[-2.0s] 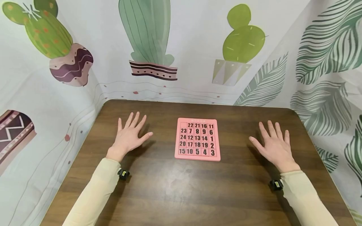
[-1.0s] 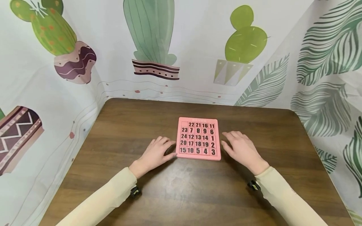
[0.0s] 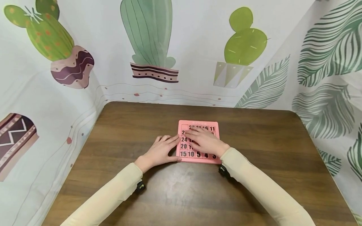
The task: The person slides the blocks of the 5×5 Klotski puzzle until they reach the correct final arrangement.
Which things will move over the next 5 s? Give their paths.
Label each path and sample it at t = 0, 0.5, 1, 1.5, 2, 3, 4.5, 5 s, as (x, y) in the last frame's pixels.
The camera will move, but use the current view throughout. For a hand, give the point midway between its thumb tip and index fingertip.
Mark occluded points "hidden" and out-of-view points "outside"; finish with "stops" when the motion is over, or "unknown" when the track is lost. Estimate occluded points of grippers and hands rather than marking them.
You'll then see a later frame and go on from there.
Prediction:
pink tile number 15: (183, 154) (183, 154) (183, 154) (183, 154) (183, 154) (184, 147) stops
right hand: (187, 139) (188, 141) (188, 144) (188, 152) (188, 150) (189, 153) (196, 162) (211, 161)

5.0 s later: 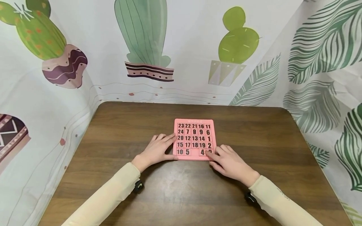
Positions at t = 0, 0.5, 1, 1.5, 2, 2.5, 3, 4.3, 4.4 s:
pink tile number 2: (209, 146) (209, 146) (209, 146) (209, 146) (210, 146) (211, 153) stops
right hand: (207, 158) (205, 159) (206, 157) (209, 159) (213, 151) (214, 155) (213, 144) (212, 140) (212, 140)

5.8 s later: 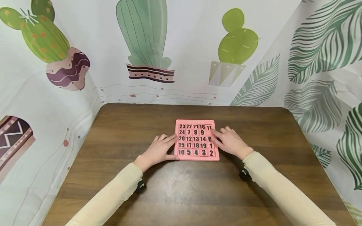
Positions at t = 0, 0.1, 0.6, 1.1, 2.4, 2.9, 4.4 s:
right hand: (212, 136) (212, 136) (213, 136) (210, 135) (200, 132) (201, 132) (193, 132)

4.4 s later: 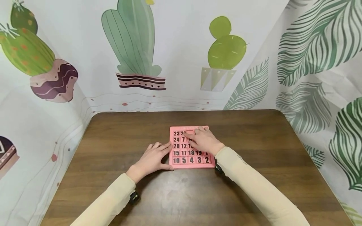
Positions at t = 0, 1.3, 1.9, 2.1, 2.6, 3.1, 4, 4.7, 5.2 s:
right hand: (186, 138) (180, 138) (185, 139) (187, 139) (182, 144) (180, 143) (181, 147) (180, 145) (181, 150)

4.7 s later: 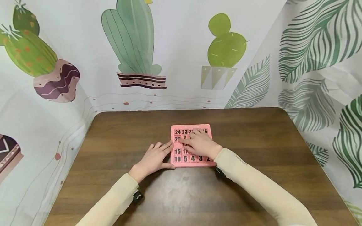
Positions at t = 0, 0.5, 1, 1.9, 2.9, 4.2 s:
pink tile number 10: (178, 159) (178, 159) (178, 159) (178, 159) (178, 151) (178, 151)
right hand: (181, 144) (181, 149) (183, 153) (182, 163) (187, 160) (192, 164)

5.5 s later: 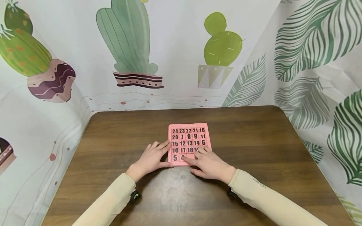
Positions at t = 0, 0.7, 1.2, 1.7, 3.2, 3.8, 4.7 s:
pink tile number 3: hidden (198, 157) (195, 157) (190, 158) stops
pink tile number 2: hidden (205, 157) (205, 157) hidden (198, 158) stops
pink tile number 1: hidden (205, 150) (205, 150) (205, 150) (205, 150) (205, 150) (206, 157)
right hand: (188, 165) (204, 163) (200, 164) (195, 165) (204, 164) (208, 154) (208, 152)

